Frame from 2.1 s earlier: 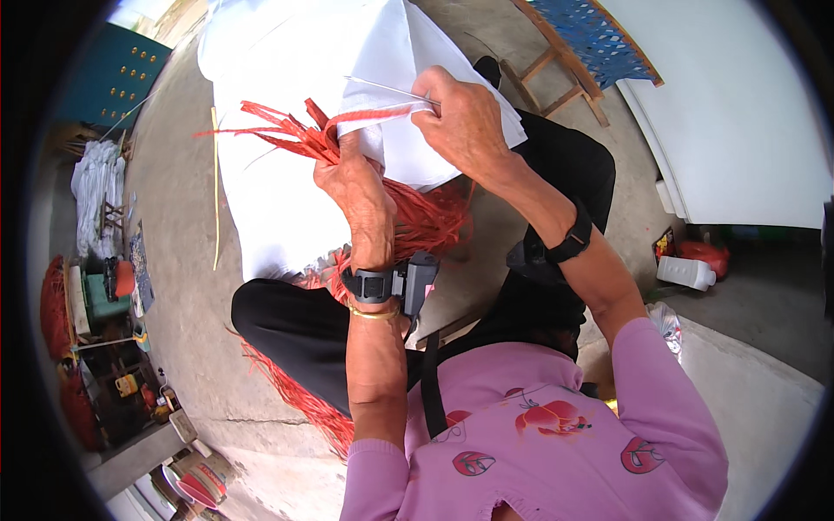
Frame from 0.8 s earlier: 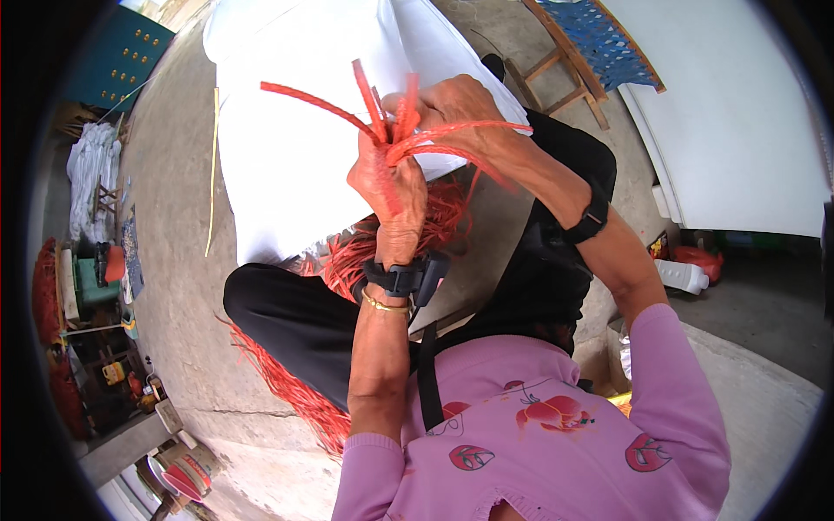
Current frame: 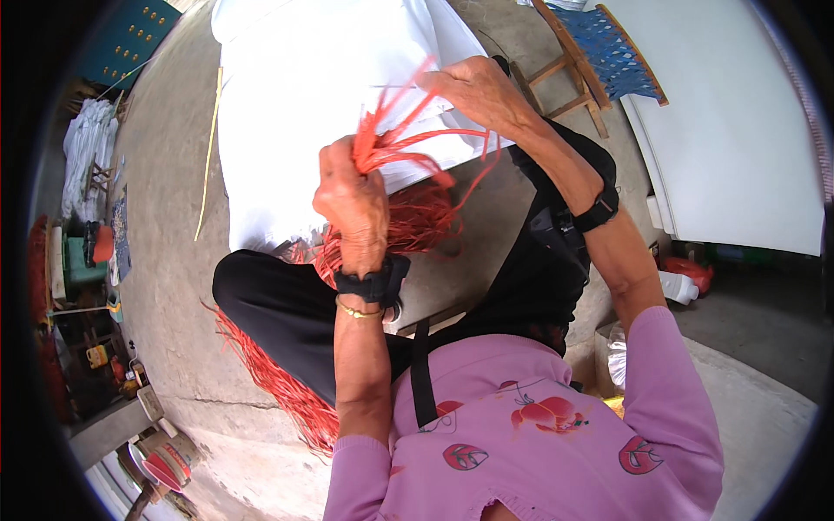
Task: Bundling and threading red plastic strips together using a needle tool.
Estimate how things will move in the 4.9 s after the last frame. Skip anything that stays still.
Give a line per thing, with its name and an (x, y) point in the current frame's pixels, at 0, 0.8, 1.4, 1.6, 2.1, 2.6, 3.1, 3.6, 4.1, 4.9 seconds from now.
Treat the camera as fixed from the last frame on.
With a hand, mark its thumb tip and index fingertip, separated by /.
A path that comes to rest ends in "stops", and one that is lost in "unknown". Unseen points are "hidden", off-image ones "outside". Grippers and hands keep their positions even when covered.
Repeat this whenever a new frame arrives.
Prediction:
bundle of red plastic strips: (408, 215) (403, 222) (410, 226) (377, 234) (359, 235) (375, 220) (396, 216) (356, 226) (379, 219) (396, 217)
long metal needle: (404, 86) (348, 104) (364, 105) (364, 113) (362, 128) (360, 142) (350, 144) (340, 146) hidden hidden
white woven sack: (341, 81) (319, 91) (319, 99) (318, 101) (325, 101) (329, 105) stops
single red plastic strip: (493, 162) (479, 158) (468, 156) (469, 171) (467, 170) (475, 177) (424, 182) (466, 179) (431, 177) (414, 187)
left hand: (368, 156)/(364, 136) (354, 149)/(342, 126) (394, 174)/(386, 161) (323, 168)/(323, 155) (310, 158)/(304, 144) (319, 155)/(318, 145) (352, 146)/(351, 134) (285, 168)/(284, 159) (321, 155)/(307, 145) (343, 151)/(339, 145)
right hand: (427, 81)/(462, 101) (374, 105)/(419, 125) (381, 103)/(432, 112) (384, 106)/(436, 115) (393, 131)/(438, 121) (371, 139)/(415, 133) (342, 143)/(382, 144) (358, 136)/(405, 131) (348, 146)/(395, 136) (338, 149)/(372, 142)

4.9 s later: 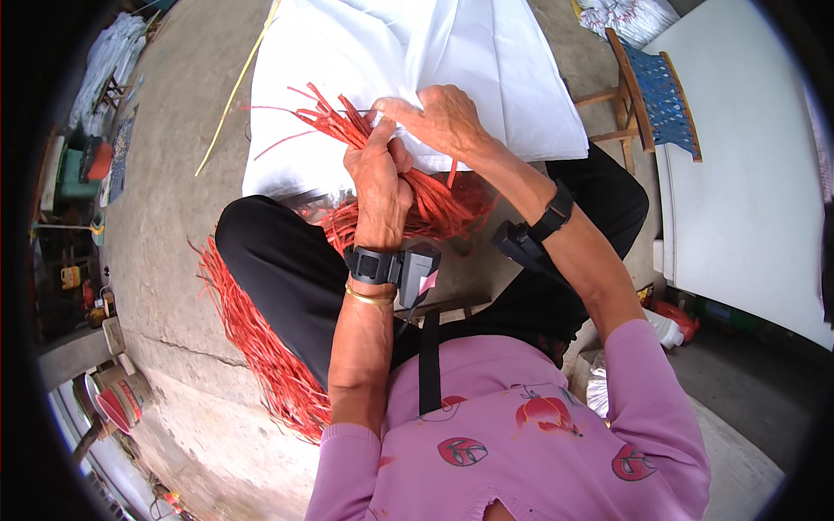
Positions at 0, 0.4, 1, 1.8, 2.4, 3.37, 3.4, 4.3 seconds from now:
bundle of red plastic strips: (431, 198) (416, 195) (398, 209) (405, 207) (387, 208) (402, 207) (400, 208) (391, 209)
long metal needle: hidden (376, 82) (381, 83) (379, 81) (378, 80) (351, 76) (351, 76) hidden
white woven sack: (388, 68) (386, 65) (382, 63) (388, 52) (381, 42) (378, 40) (378, 40) (370, 55)
single red plastic strip: (453, 172) (453, 171) (453, 158) (456, 152) (482, 143) (439, 148) (440, 148) (459, 138)
left hand: (395, 116)/(390, 108) (388, 110)/(375, 91) (353, 125)/(331, 111) (377, 115)/(336, 90) (325, 105)/(313, 103) (362, 116)/(350, 105) (355, 118)/(344, 108) (332, 121)/(320, 112)
right hand: (387, 113)/(421, 116) (403, 85)/(428, 117) (401, 84)/(438, 110) (399, 77)/(435, 98) (394, 87)/(453, 91) (384, 76)/(422, 97) (378, 82)/(420, 102) (384, 89)/(439, 91)

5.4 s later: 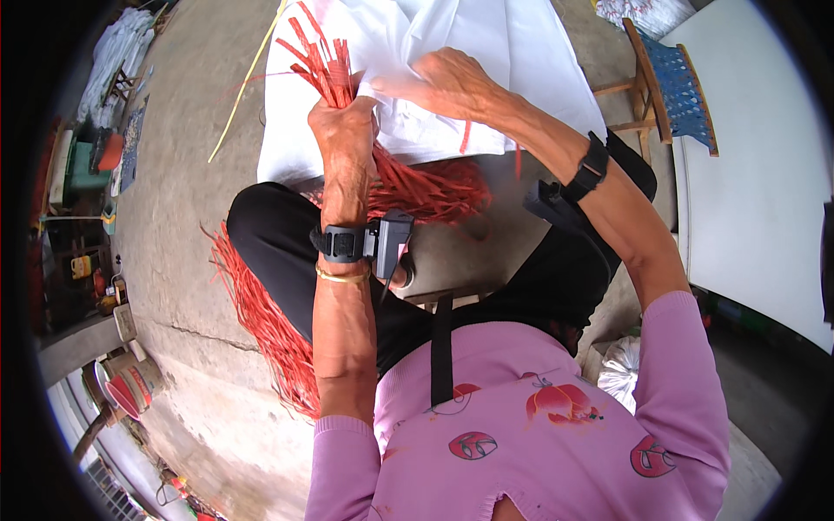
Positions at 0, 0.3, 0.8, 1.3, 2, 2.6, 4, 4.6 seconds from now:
bundle of red plastic strips: (397, 182) (400, 187) (425, 179) (437, 190) (447, 171) (408, 172) (402, 128) (384, 142)
long metal needle: hidden hidden hidden hidden hidden hidden (413, 97) (484, 234)
white woven sack: (391, 55) (389, 47) (388, 49) (395, 44) (405, 30) (415, 31) outside (365, 1)
single red plastic strip: (517, 160) (502, 140) (498, 131) (502, 142) (515, 116) (508, 124) (432, 73) (429, 180)
left hand: (379, 87)/(379, 78) (383, 103)/(359, 90) (381, 103)/(377, 94) (388, 89)/(384, 68) (412, 83)/(403, 83) (390, 53)/(385, 43) (366, 42)/(376, 37) (317, 63)/(323, 56)
right hand: (383, 100)/(441, 95) (389, 74)/(429, 79) (430, 58)/(460, 63) (418, 76)/(435, 73) (450, 20)/(478, 22) (429, 43)/(450, 38) (438, 123)/(434, 134) (513, 242)/(532, 263)

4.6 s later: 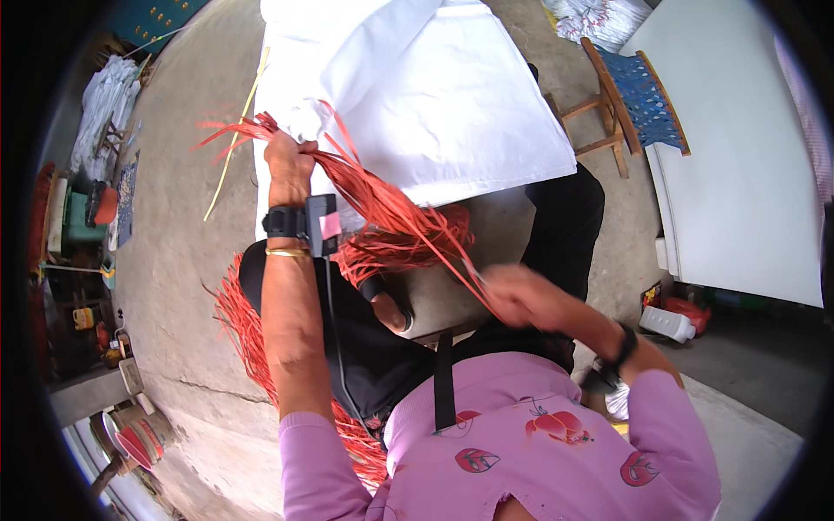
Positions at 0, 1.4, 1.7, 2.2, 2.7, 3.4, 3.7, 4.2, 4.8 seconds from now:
bundle of red plastic strips: (371, 195) (369, 197) (378, 206) (373, 211) (370, 216) (396, 227) (403, 223) (382, 223) (386, 227)
long metal needle: (474, 275) (397, 68) (410, 88) (422, 184) (403, 188) (509, 159) (439, 172) (449, 161) (441, 140)
white woven sack: (339, 59) outside hidden hidden hidden hidden hidden hidden hidden
single red plastic strip: (417, 231) outside hidden hidden hidden hidden hidden hidden hidden
single red plastic strip: hidden hidden hidden hidden (392, 222) (482, 145) (414, 179) (400, 219) (399, 219)
left hand: (300, 123)/(305, 116) (359, 108)/(373, 115) (358, 111)/(373, 118) (333, 110)/(350, 111) (340, 110)/(360, 114) (396, 134)/(410, 141) (400, 135)/(414, 137) (396, 129)/(409, 135) (423, 147)/(429, 153)
right hand: (502, 279)/(522, 296) (391, 98)/(397, 109) (405, 124)/(408, 135) (424, 211)/(423, 212) (409, 211)/(411, 212) (497, 157)/(493, 162) (434, 192)/(436, 206) (459, 182)/(460, 196) (461, 143)/(474, 154)

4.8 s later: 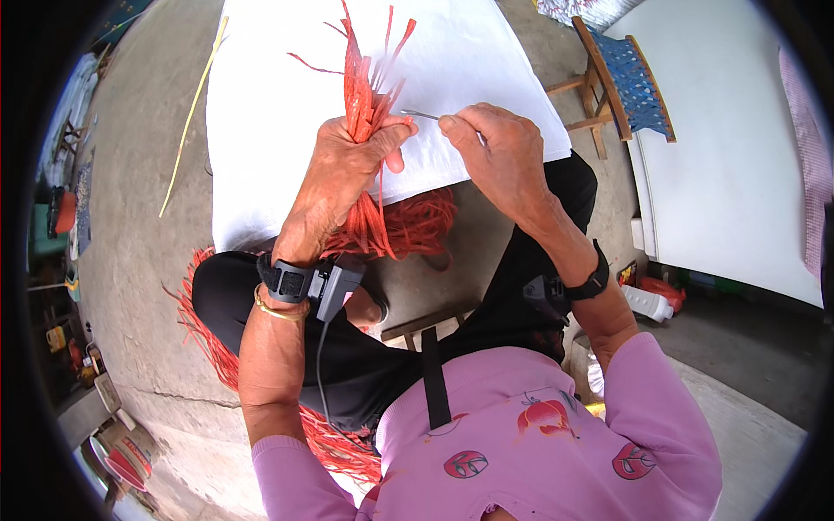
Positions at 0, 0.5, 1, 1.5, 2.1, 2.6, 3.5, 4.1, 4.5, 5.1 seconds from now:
bundle of red plastic strips: (366, 219) (366, 219) (365, 220) (367, 221) (379, 209) (400, 205) (425, 213) stops
long metal needle: (430, 117) (432, 123) (435, 128) (437, 127) (430, 131) (525, 104) (494, 120) (496, 122) (496, 120) hidden
single red plastic strip: (382, 208) (382, 206) (379, 203) (381, 203) (407, 195) (486, 142) (509, 174) (507, 170) (506, 167) (535, 170)
left hand: (411, 124)/(415, 132) (410, 127)/(414, 135) (408, 126)/(412, 135) (410, 128)/(414, 137) (387, 106)/(397, 115) (385, 91)/(401, 96) (465, 144)/(449, 127) (453, 147)/(446, 140) (458, 139)/(444, 141) (468, 112)/(456, 114)
right hand: (454, 121)/(466, 134) (453, 132)/(465, 142) (449, 138)/(456, 134) (454, 138)/(459, 133) (437, 169)/(441, 158) (538, 100)/(511, 111) (525, 120)/(534, 129) (518, 126)/(531, 134) (519, 126)/(533, 136) (535, 107)/(546, 111)

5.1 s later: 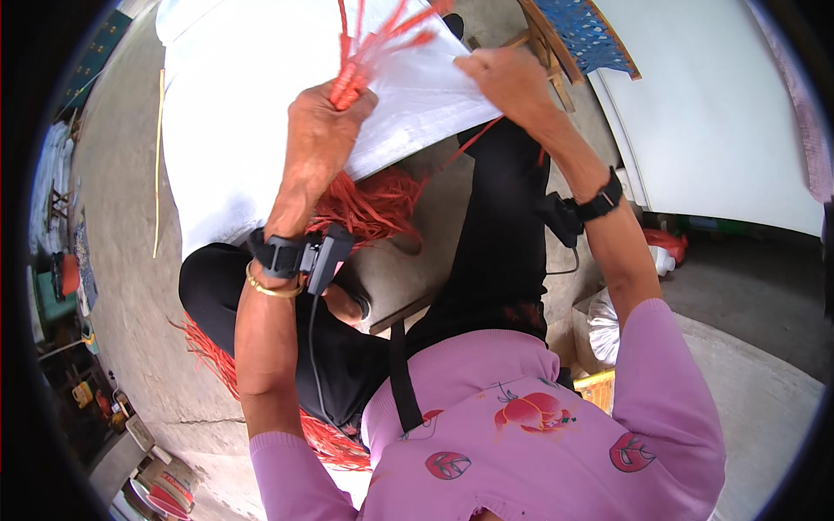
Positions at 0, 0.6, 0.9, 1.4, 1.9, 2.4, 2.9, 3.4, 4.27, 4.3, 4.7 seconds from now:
bundle of red plastic strips: (354, 202) (377, 203) (393, 199) (405, 195) (377, 194) (371, 190) (367, 199) (396, 201) (363, 216) (362, 218) (371, 216)
long metal needle: hidden hidden hidden hidden (399, 42) (306, 75) (344, 92) (322, 103) (336, 80) (338, 81) (341, 89)
white woven sack: (310, 76) (287, 66) (295, 62) (295, 64) (297, 67) (290, 67) (286, 75) (284, 78) (284, 83) stops
single red plastic strip: (476, 137) (439, 149) (447, 151) (445, 150) (449, 153) (440, 154) (429, 154) stops
left hand: (378, 96)/(370, 102) (394, 94)/(372, 71) (402, 99)/(389, 68) (391, 100)/(387, 68) (343, 71)/(341, 76) (299, 91)/(321, 108) (319, 113)/(313, 134) (357, 122)/(352, 94) (318, 144)/(312, 132) (313, 144)/(306, 133) (336, 148)/(325, 131)
right hand: (458, 71)/(476, 73) (443, 65)/(454, 64) (428, 84)/(448, 71) (412, 96)/(427, 85) (426, 65)/(434, 54) (345, 95)/(344, 81) (380, 90)/(406, 100) (366, 96)/(395, 104) (367, 77)/(406, 97) (369, 79)/(410, 98) (373, 86)/(406, 99)

